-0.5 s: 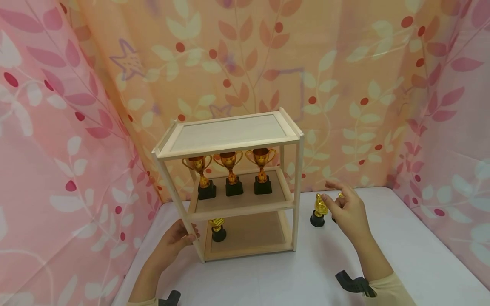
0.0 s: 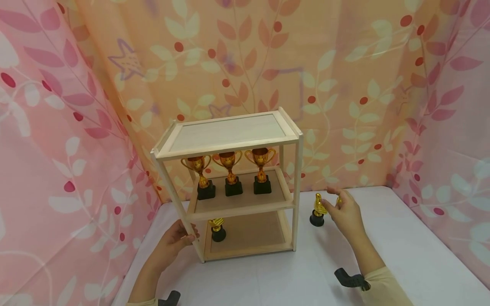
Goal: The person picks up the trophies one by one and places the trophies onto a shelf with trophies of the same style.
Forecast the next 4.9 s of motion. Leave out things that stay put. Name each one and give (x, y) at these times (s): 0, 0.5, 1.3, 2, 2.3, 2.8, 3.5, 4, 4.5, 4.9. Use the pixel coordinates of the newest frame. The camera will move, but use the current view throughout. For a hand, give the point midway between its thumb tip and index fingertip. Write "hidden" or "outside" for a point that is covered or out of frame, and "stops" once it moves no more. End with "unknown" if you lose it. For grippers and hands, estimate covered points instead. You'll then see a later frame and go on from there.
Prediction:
gold thumbs-up trophy: (318, 210) (318, 210) (318, 210) (318, 210) (319, 210) (319, 208) (326, 197) (323, 207) (319, 225) (298, 240)
right hand: (325, 197) (321, 204) (321, 213) (319, 215) (319, 216) (320, 212) (326, 204) (324, 215) (319, 234) (299, 248)

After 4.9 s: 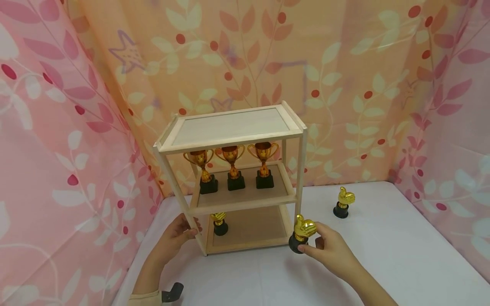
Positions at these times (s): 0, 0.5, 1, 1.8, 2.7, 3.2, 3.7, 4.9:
gold thumbs-up trophy: (302, 235) (275, 238) (262, 232) (252, 223) (244, 220) stops
right hand: (301, 243) (274, 244) (262, 235) (251, 224) (244, 218) (243, 219) (244, 218) (254, 226)

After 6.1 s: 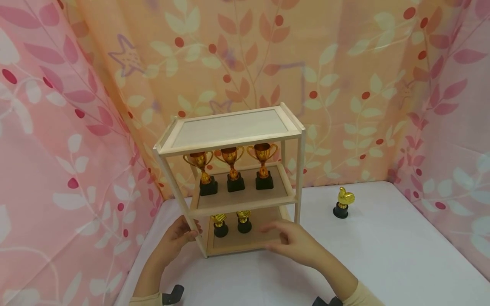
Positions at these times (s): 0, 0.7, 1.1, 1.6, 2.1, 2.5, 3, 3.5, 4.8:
right hand: (263, 239) (299, 218) (320, 206) (334, 197) (358, 191) (365, 197) (352, 206) (346, 208) (346, 205)

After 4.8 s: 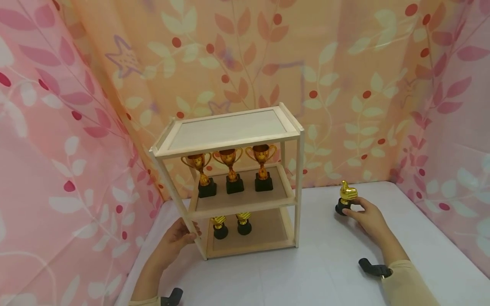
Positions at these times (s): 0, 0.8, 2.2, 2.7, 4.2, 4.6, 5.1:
gold thumbs-up trophy: (346, 199) (335, 191) (318, 205) (291, 221) (267, 229) stops
right hand: (347, 206) (337, 200) (319, 213) (294, 228) (266, 235) stops

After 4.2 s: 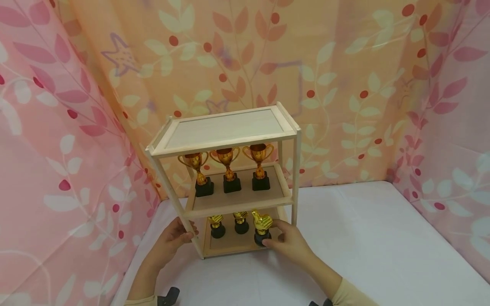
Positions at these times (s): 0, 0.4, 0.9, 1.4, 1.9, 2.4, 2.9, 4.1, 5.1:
gold thumbs-up trophy: (263, 229) (265, 229) (263, 226) (262, 221) stops
right hand: (263, 234) (265, 235) (264, 231) (262, 223) (263, 219) (262, 218) (263, 219) (267, 220) (274, 232)

